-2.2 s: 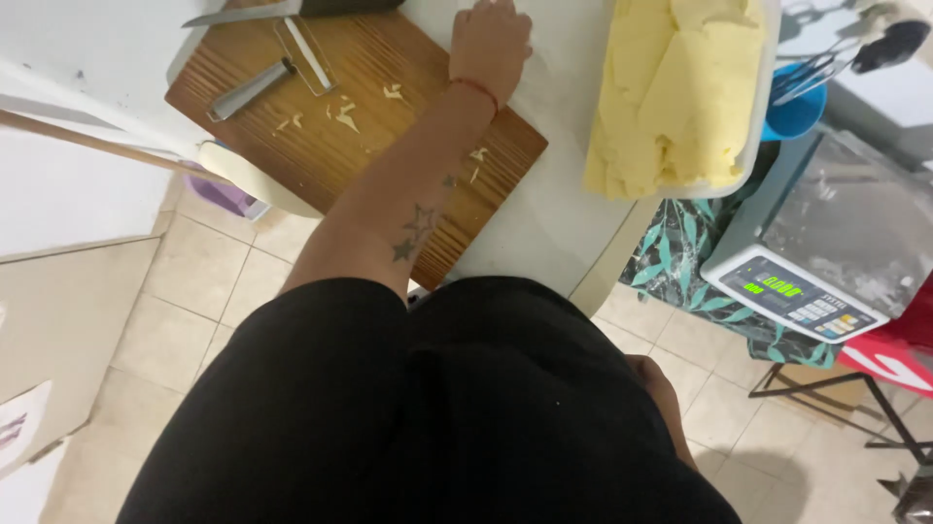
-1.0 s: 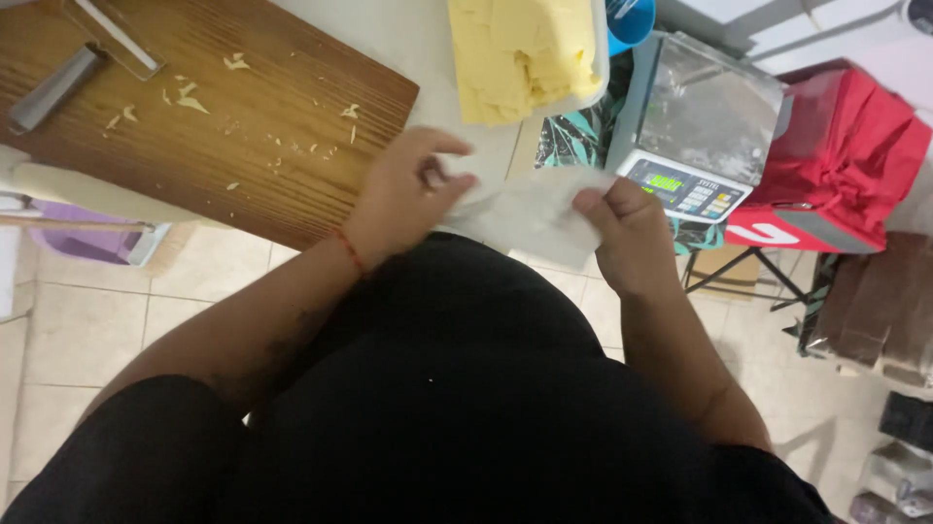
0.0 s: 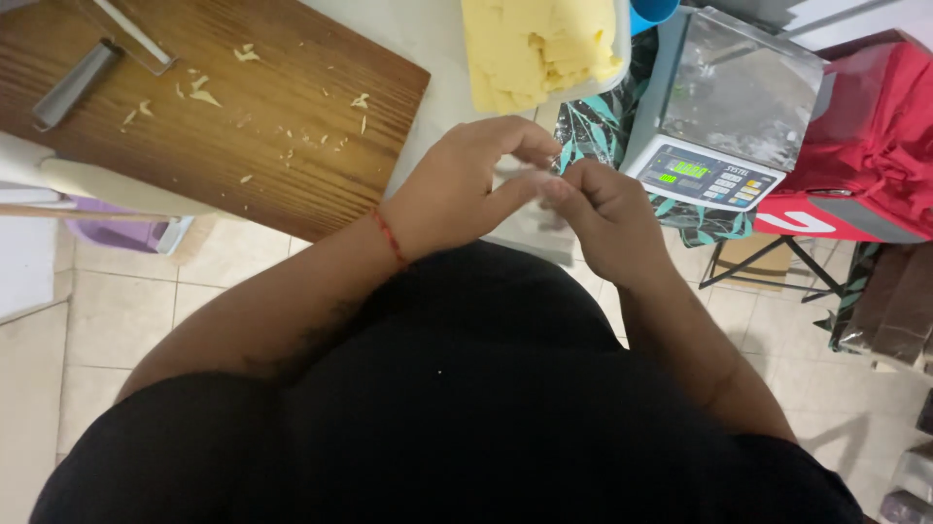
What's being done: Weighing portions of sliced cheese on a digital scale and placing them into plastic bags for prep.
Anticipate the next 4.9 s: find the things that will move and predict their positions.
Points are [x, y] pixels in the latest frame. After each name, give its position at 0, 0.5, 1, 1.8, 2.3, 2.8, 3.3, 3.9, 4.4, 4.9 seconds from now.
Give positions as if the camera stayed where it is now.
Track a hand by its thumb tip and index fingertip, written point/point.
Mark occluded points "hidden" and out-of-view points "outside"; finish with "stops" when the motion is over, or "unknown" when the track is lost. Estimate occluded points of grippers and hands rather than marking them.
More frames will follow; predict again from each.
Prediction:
clear plastic bag: [532, 226] [513, 216] [502, 218] [542, 234] [559, 176] [516, 158] [500, 126] [493, 137] stops
bunch of cheese crumbs: [204, 95] [204, 95] [204, 95] [204, 95] [204, 95] [204, 95] [204, 95] [204, 95] [190, 15] [221, 2]
left hand: [549, 176]/[544, 161] [542, 165]/[557, 152] [527, 173]/[518, 162] [574, 196]/[551, 201] [499, 177]/[490, 159] [520, 203]/[505, 198] [503, 231]/[515, 196] [231, 72]/[196, 42] [231, 46]/[189, 11] [251, 22]/outside
right hand: [555, 191]/[558, 204] [545, 202]/[547, 209] [531, 215]/[553, 223] [539, 219]/[572, 214] [620, 147]/[634, 151] [581, 203]/[594, 186] [516, 162]/[524, 164] [505, 162]/[506, 175] [512, 173]/[509, 181] [511, 175]/[509, 184]

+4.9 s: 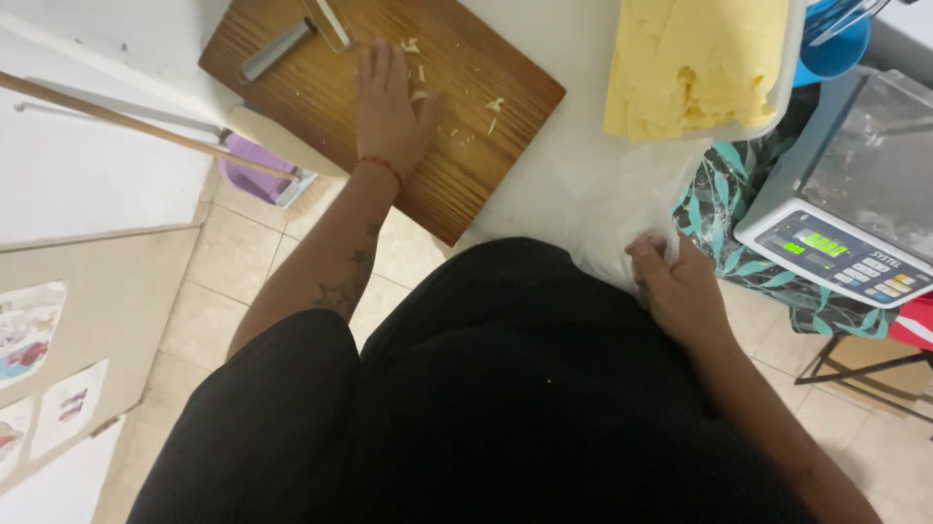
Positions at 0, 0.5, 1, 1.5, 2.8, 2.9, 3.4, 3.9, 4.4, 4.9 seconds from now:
bunch of cheese crumbs: [418, 80] [440, 100] [434, 98] [444, 94] hidden hidden [467, 125] [458, 131] [452, 137] [445, 143]
left hand: [426, 84]/[390, 40] [418, 65]/[423, 38] [398, 103]/[381, 72] [408, 68]/[412, 39] [464, 144]/[467, 120] [469, 147]/[477, 115] [472, 157]/[444, 101] [450, 146]/[436, 114] [448, 146]/[457, 124] [437, 141]/[437, 140]

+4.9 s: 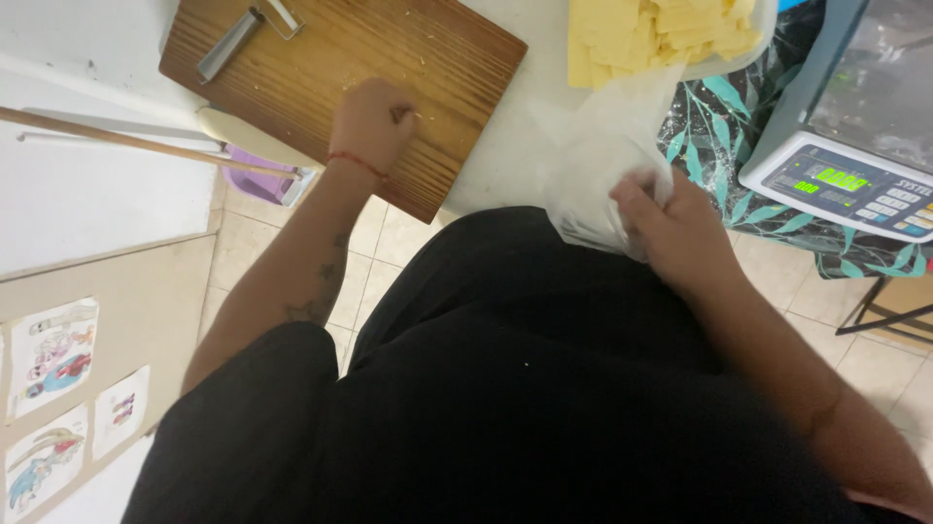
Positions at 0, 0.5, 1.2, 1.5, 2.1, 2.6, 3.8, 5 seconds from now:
clear plastic bag: [605, 172] [526, 171] [568, 185] [592, 196] [663, 190] [660, 154] [596, 116] [764, 23]
bunch of cheese crumbs: [399, 114] [443, 126] [533, 150] [559, 167] hidden hidden hidden hidden
stack of cheese slices: hidden hidden hidden hidden outside outside [489, 117] [576, 88]
left hand: [409, 114]/[410, 113] [504, 155]/[511, 142] [503, 173]/[518, 155] [529, 145]/[534, 136] outside outside [450, 112]/[472, 46] [569, 106]/[586, 79]
right hand: [620, 190]/[621, 195] [554, 153]/[535, 147] [615, 172]/[614, 172] [648, 197]/[644, 199] [689, 205]/[682, 209] [665, 156]/[660, 164] [621, 49]/[603, 56] [605, 142]/[596, 120]

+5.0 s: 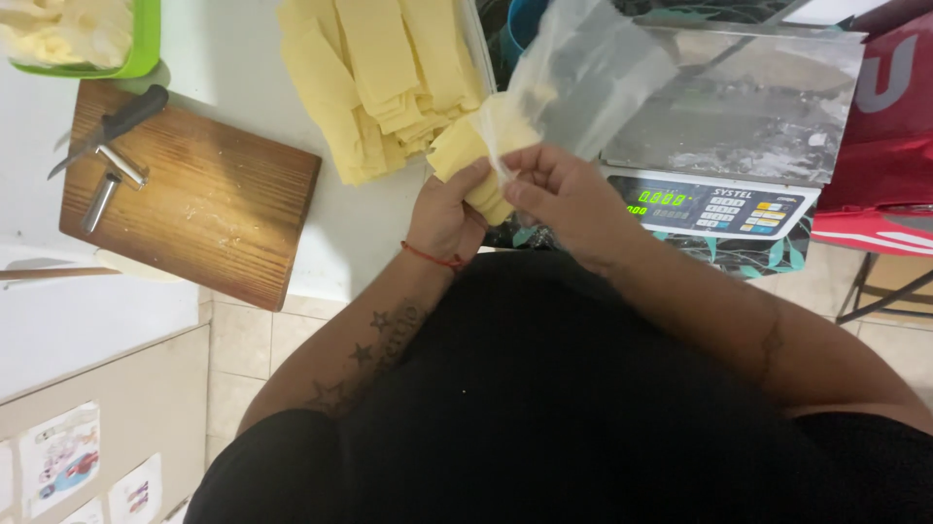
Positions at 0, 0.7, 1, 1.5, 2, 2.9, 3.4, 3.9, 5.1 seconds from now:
clear plastic bag: [576, 84] [608, 114] [667, 93] [766, 75] [741, 98] [677, 93] stops
stack of cheese slices: [478, 150] [575, 127] [638, 96] [739, 70] [714, 101] [661, 99] stops
left hand: [481, 163]/[490, 139] [557, 163]/[530, 100] [574, 122]/[554, 80] [628, 85]/[636, 68] [623, 97]/[627, 89] [376, 114]/[361, 73] [367, 91]/[353, 59] [309, 34]/[307, 35] [519, 158]/[514, 156]
right hand: [511, 186]/[501, 171] [598, 139]/[598, 139] [652, 103]/[652, 105] [763, 96]/[763, 94] [719, 141]/[714, 142] [669, 217]/[675, 218] [636, 226]/[639, 227] [616, 238]/[620, 236] [534, 180]/[542, 165]

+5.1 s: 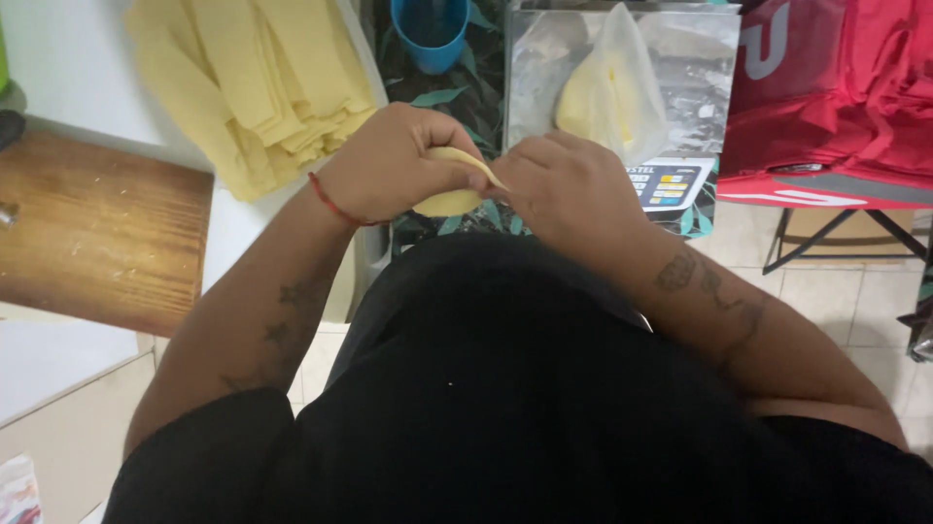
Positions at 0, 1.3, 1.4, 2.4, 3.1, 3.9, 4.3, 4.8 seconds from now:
clear plastic bag: [612, 90] [612, 90] [612, 90] [612, 90] [612, 90] [612, 90] [612, 90] [592, 100]
single cheese slice: [455, 182] [574, 230] [576, 230] [655, 168] [626, 177] [605, 232] [625, 220] [327, 98]
left hand: [478, 175]/[473, 172] [609, 116]/[625, 110] [608, 119]/[613, 117] [640, 174]/[632, 146] [621, 179]/[617, 162] [568, 139]/[568, 129] [578, 179]/[589, 160] [318, 127]/[309, 119]
right hand: [496, 195]/[502, 179] [589, 256]/[602, 239] [594, 256]/[607, 238] [635, 180]/[652, 158] [611, 192]/[625, 180] [591, 240]/[598, 221] [621, 223]/[624, 201] [628, 146]/[634, 120]

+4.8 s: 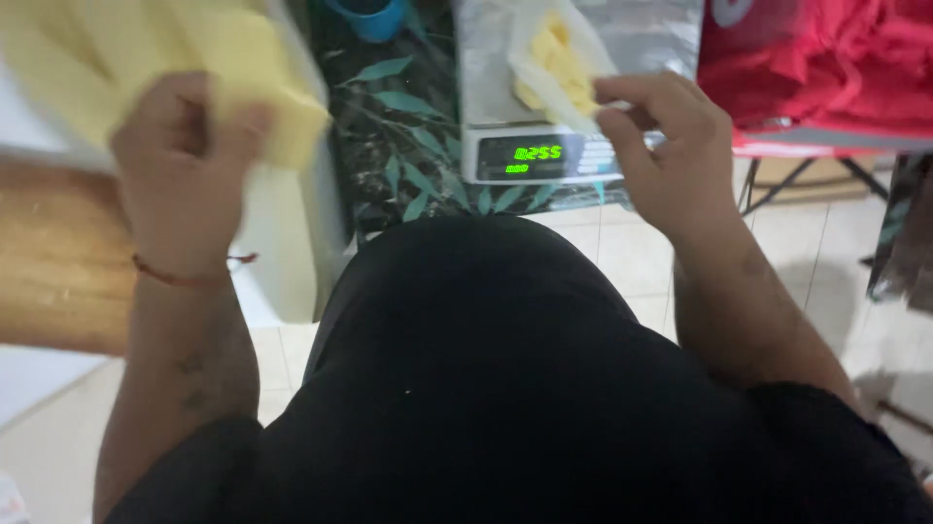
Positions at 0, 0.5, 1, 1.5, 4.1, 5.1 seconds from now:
clear plastic bag: [561, 65] [598, 71] [514, 146] [531, 227] outside hidden
stack of cheese slices: [554, 70] [557, 105] [478, 236] [539, 255] outside hidden
left hand: [254, 115]/[242, 105] [219, 121]/[187, 106] [514, 191]/[532, 153] [489, 263]/[488, 241] outside/[96, 0] [183, 158]/[189, 162]
right hand: [604, 116]/[608, 87] [616, 121]/[625, 127] [596, 169]/[596, 165] [510, 218]/[502, 200] [611, 317]/[612, 312] outside

